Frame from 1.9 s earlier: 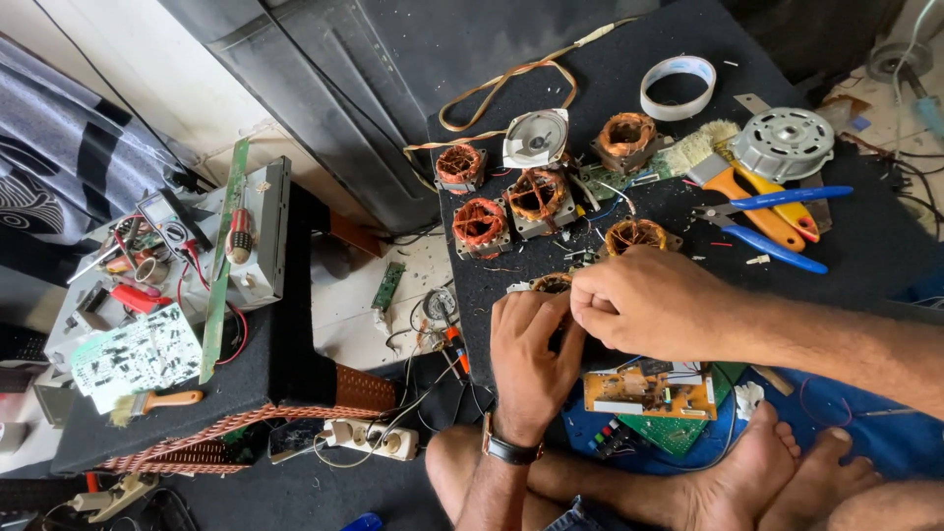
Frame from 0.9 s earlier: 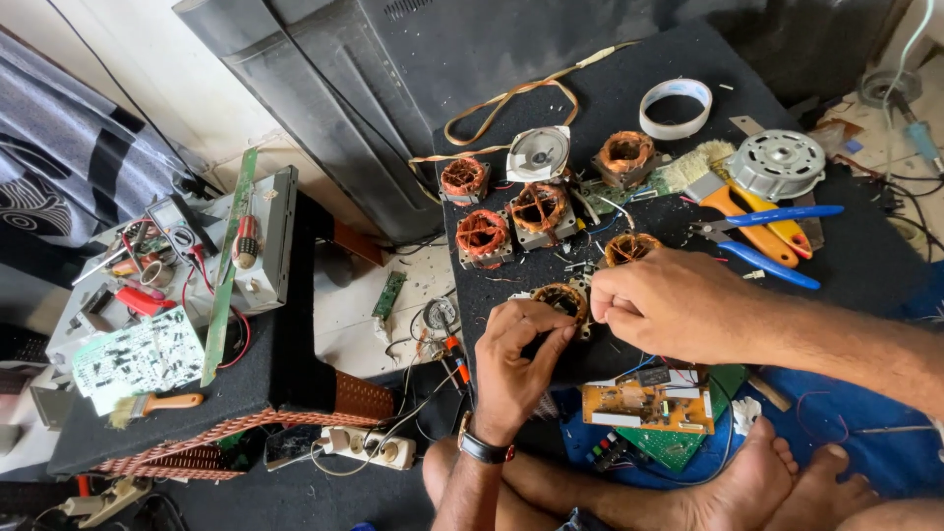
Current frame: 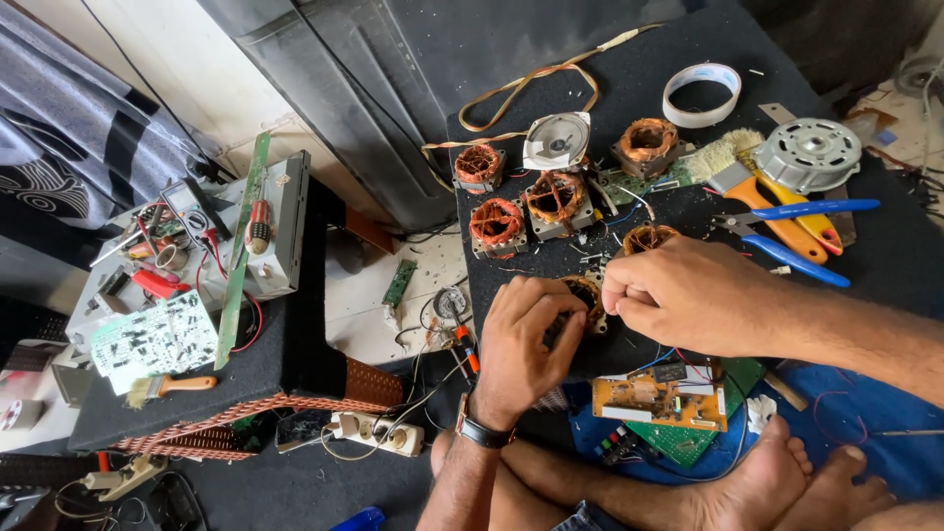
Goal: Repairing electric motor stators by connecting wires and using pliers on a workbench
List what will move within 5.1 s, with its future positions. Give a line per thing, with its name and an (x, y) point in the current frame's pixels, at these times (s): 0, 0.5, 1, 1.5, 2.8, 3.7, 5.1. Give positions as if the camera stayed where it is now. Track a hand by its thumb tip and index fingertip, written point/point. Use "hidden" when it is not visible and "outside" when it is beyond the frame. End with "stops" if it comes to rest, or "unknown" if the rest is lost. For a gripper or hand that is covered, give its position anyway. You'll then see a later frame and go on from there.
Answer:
left hand: (584, 312)/(580, 311) (581, 312)/(584, 313) (575, 311)/(579, 314) (577, 321)/(582, 315) (601, 311)/(591, 309) (606, 312)/(596, 310) (571, 313)/(579, 310)
right hand: (624, 306)/(618, 316) (630, 308)/(627, 322) (648, 309)/(644, 332) (620, 264)/(615, 284) (618, 284)/(612, 300) (620, 282)/(609, 296) (586, 287)/(576, 295)

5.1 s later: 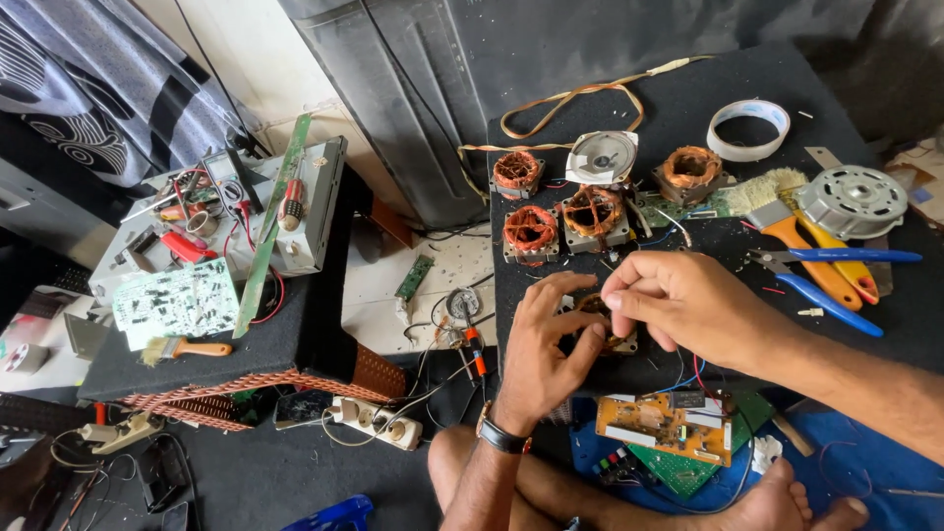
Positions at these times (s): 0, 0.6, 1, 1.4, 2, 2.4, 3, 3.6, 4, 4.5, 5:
left hand: (599, 326)/(607, 324) (586, 319)/(605, 305) (591, 313)/(607, 303) (596, 317)/(613, 304) (578, 304)/(584, 306) (550, 282)/(563, 289) (601, 324)/(588, 327) (598, 324)/(604, 317) (602, 313)/(609, 313) stops
right hand: (618, 302)/(605, 309) (620, 311)/(612, 299) (630, 316)/(635, 326) (624, 295)/(638, 321) (605, 290)/(609, 302) (590, 294)/(578, 291) (589, 293)/(589, 324) (587, 334)/(602, 367) (604, 353)/(585, 368) (612, 308)/(597, 323) (616, 312)/(603, 298)

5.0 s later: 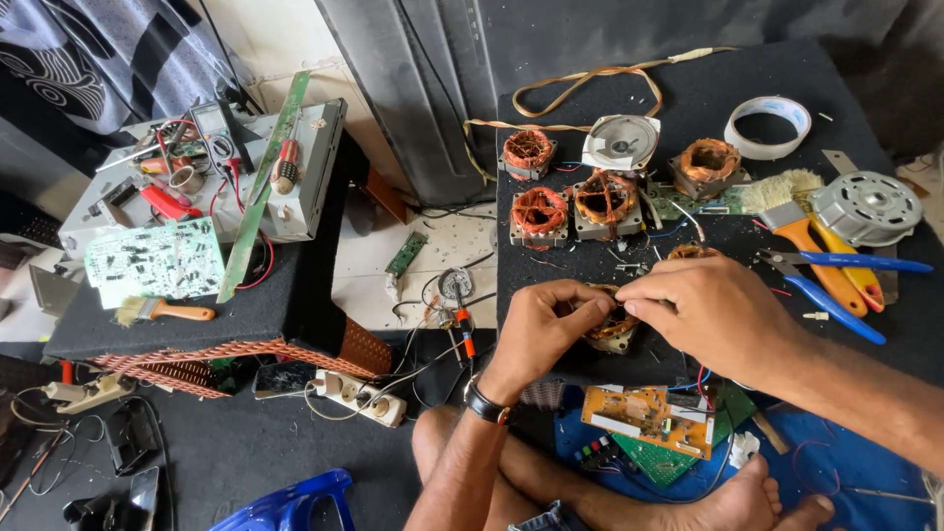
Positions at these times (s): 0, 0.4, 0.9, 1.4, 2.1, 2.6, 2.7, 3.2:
left hand: (608, 302)/(613, 304) (610, 304)/(614, 304) (607, 300)/(611, 299) (606, 299)/(615, 274) (572, 276)/(576, 259) (598, 296)/(596, 288) (601, 294)/(597, 290) (531, 264)/(529, 268)
right hand: (627, 303)/(613, 288) (630, 308)/(631, 311) (626, 295)/(628, 294) (621, 299)/(612, 289) stops

